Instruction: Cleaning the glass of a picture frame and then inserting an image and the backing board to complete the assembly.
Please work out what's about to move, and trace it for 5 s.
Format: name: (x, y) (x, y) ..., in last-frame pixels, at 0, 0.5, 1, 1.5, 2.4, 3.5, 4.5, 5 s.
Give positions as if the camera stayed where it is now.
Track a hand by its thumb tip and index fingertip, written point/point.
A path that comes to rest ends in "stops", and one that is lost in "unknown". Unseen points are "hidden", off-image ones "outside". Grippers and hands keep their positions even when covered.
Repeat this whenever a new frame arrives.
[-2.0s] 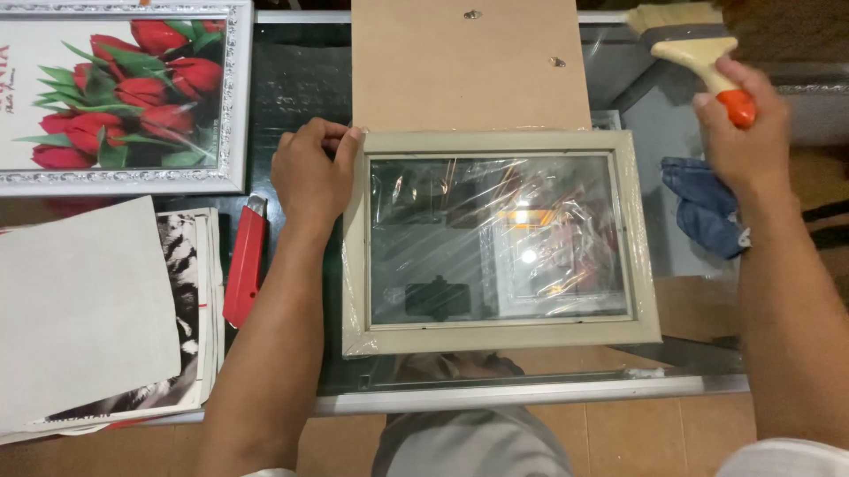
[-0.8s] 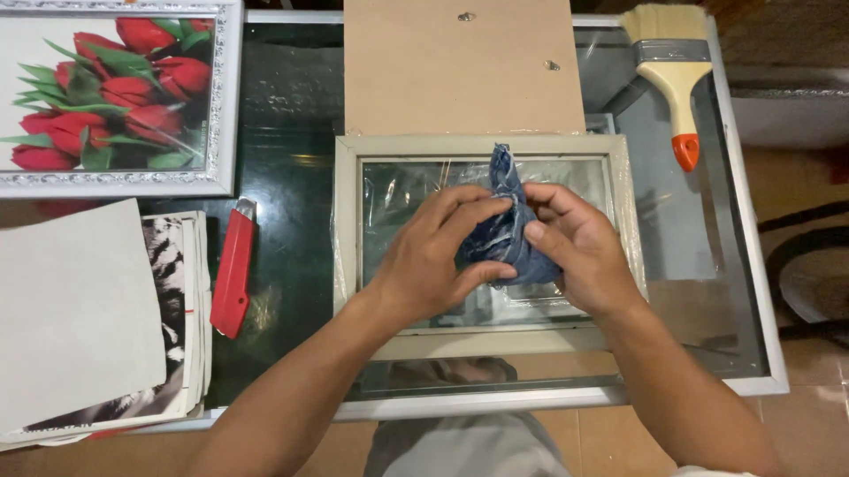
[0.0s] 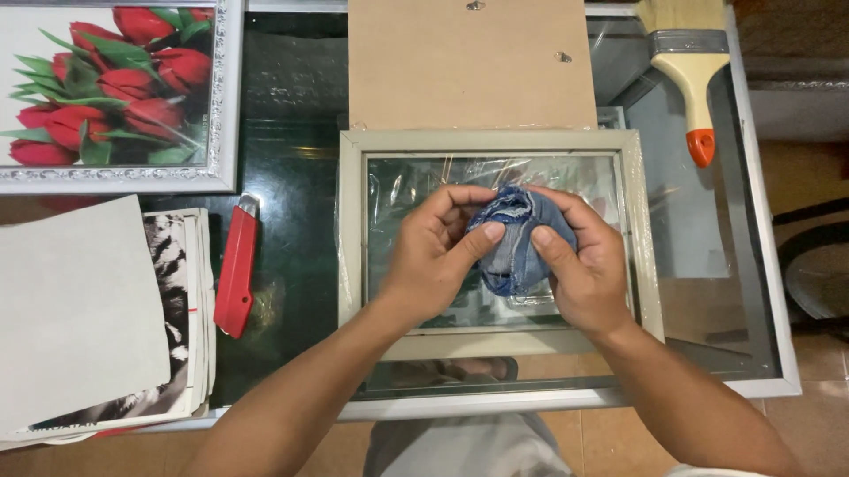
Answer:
blue denim rag: (517, 241) (548, 229) (587, 201) (391, 198) (574, 251) (378, 202) (476, 279) (608, 245)
left hand: (500, 229)/(495, 191) (436, 183)/(435, 168) (347, 146)/(339, 137) (355, 148)/(351, 139) (357, 148)/(355, 141) (353, 145)/(353, 142) (369, 147)/(352, 137) (368, 148)/(352, 137)
right hand: (535, 233)/(528, 192) (534, 231)/(548, 186) (565, 213)/(606, 191) (395, 216)/(407, 199) (568, 272)/(574, 240) (394, 216)/(385, 196) (485, 310)/(476, 270) (599, 268)/(619, 244)

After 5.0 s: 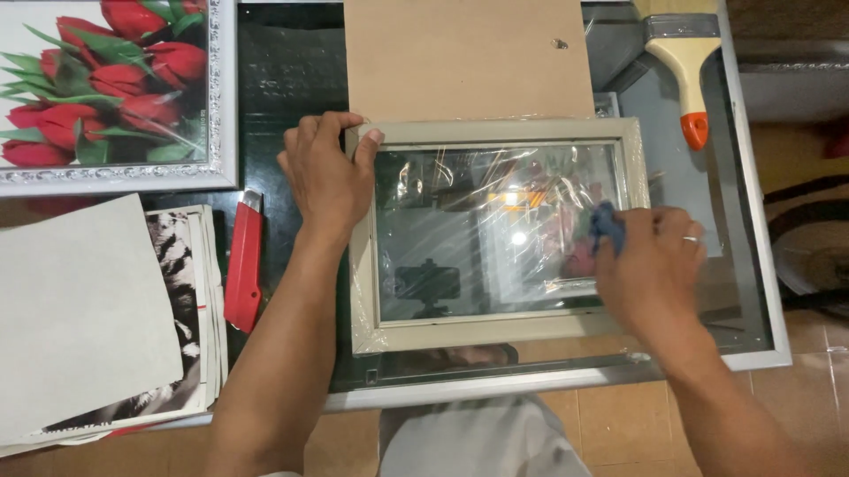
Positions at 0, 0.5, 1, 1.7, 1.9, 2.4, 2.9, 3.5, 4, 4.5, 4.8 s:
blue denim rag: (606, 228) (402, 214) (498, 183) (597, 215) (615, 292) (430, 287) (447, 237) (588, 223) (469, 229) (453, 210) (448, 196)
right hand: (601, 248)/(620, 225) (408, 245)/(409, 214) (498, 202)/(516, 176) (603, 230)/(599, 206) (632, 313)/(609, 293) (462, 299)/(436, 295) (437, 254)/(453, 222) (586, 227)/(603, 210) (475, 236)/(484, 213) (450, 229)/(466, 203) (452, 214)/(456, 188)

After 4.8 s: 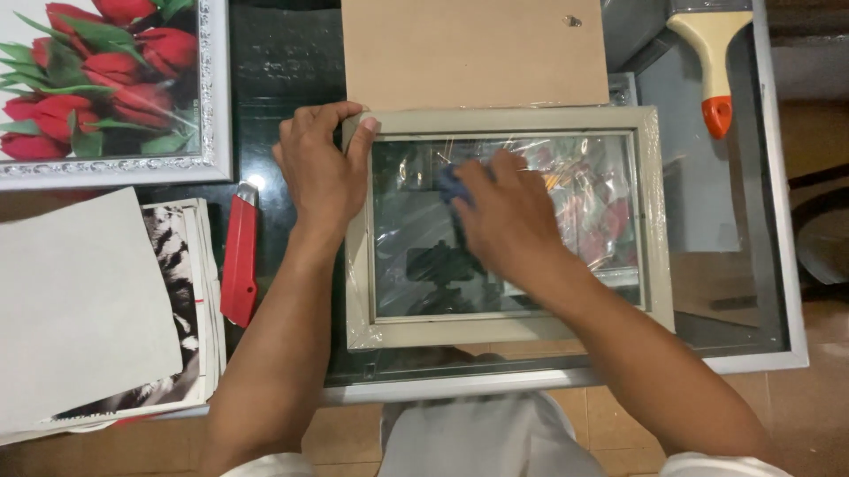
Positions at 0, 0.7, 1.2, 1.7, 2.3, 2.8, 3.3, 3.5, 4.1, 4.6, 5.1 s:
blue denim rag: (454, 184) (379, 149) (418, 299) (523, 163) (607, 152) (528, 266) (605, 225) (506, 213) (568, 171) (540, 163) (384, 159)
left hand: (373, 122)/(361, 113) (353, 124)/(358, 118) (347, 121)/(342, 103) (353, 130)/(354, 119) (362, 126)/(351, 117) (359, 125)/(348, 115) (361, 127)/(352, 118) (360, 126)/(349, 117) (359, 125)/(348, 117) (364, 127)/(352, 120) (344, 126)/(354, 115)
right hand: (457, 203)/(461, 175) (384, 166)/(384, 151) (432, 309)/(403, 286) (517, 174)/(536, 152) (613, 162)/(618, 143) (551, 293)/(510, 267) (607, 237)/(615, 205) (496, 235)/(507, 189) (565, 192)/(577, 156) (547, 183)/(546, 146) (403, 180)/(384, 155)

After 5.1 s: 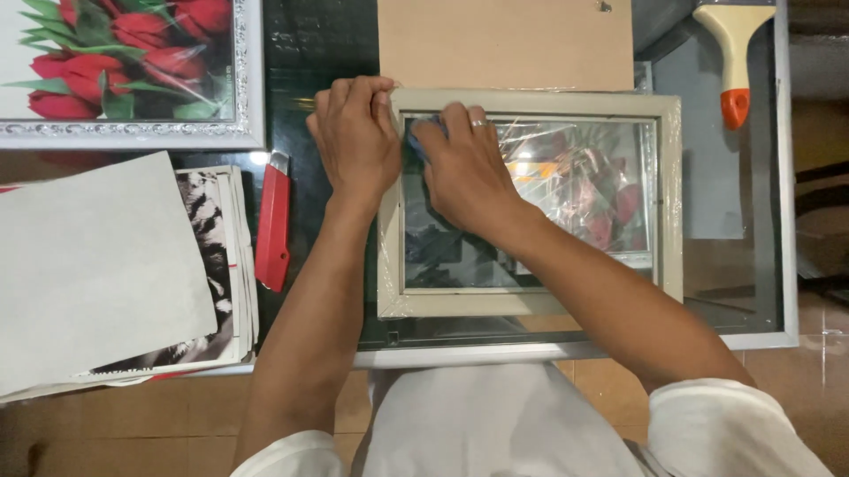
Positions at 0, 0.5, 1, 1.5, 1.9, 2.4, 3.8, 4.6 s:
blue denim rag: (419, 135) (433, 281) (507, 243) (506, 238) (409, 131) hidden (564, 190) (632, 180)
left hand: (381, 98)/(391, 88) (380, 100)/(379, 76) (500, 222)/(504, 152) (515, 233)/(515, 185) (396, 152)/(390, 121) (562, 150)/(565, 130) (558, 175)/(563, 145) (620, 166)/(625, 145)
right hand: (436, 158)/(420, 131) (451, 300)/(420, 288) (529, 217)/(505, 199) (514, 200)/(533, 175) (650, 112)/(664, 89) (652, 125)/(646, 96) (653, 124)/(648, 94) (651, 113)/(651, 92)

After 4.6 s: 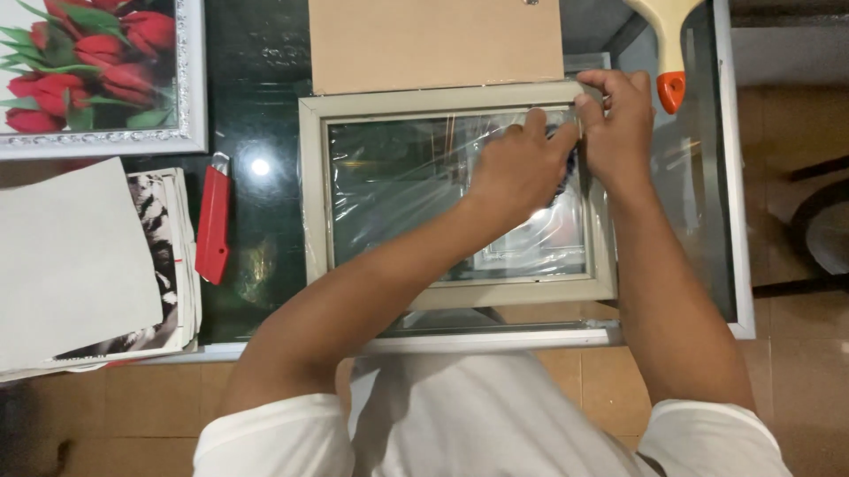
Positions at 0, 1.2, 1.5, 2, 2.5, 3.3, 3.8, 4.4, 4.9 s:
blue denim rag: (565, 168) (362, 224) (518, 200) (376, 259) (571, 134) (388, 255) (572, 202) (503, 147) (569, 210)
left hand: (554, 155)/(554, 134) (355, 215)/(342, 193) (519, 218)/(519, 206) (368, 252)/(355, 232) (553, 137)/(550, 134) (366, 257)/(401, 253) (551, 195)/(574, 193) (489, 163)/(483, 140) (549, 227)/(554, 193)
right hand: (584, 102)/(581, 81) (578, 104)/(578, 84) (578, 100)/(578, 81) (579, 105)/(579, 85) (576, 111)/(576, 89) (581, 109)/(581, 88) (581, 110)/(578, 87) (580, 106)/(577, 88) (578, 113)/(568, 94)

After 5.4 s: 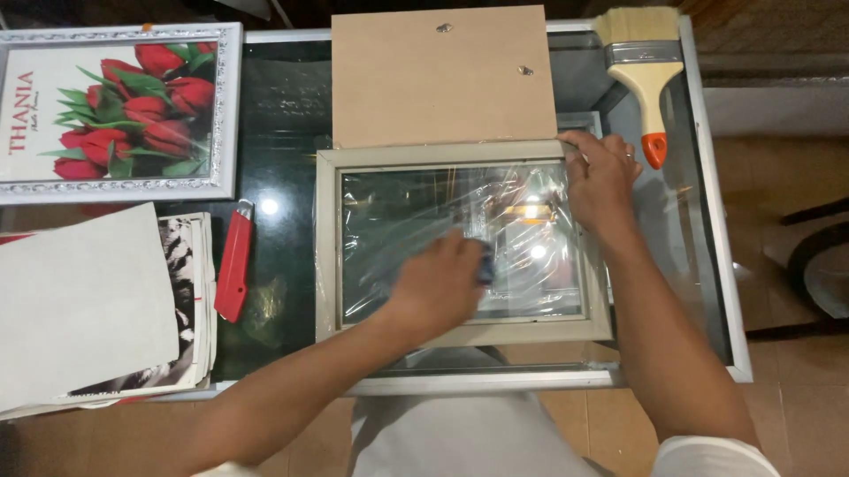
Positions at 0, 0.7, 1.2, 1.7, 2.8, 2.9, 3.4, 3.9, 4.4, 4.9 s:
blue denim rag: (482, 262) (405, 203) (493, 187) (366, 249) (387, 234) (450, 227) (414, 200) (555, 176) (383, 199) (572, 175)
left hand: (475, 288)/(469, 256) (390, 221)/(383, 204) (481, 207)/(472, 183) (340, 247)/(343, 237) (369, 245)/(360, 231) (432, 235)/(424, 225) (407, 226)/(394, 197) (529, 178)/(529, 176) (374, 214)/(358, 198) (547, 180)/(544, 174)

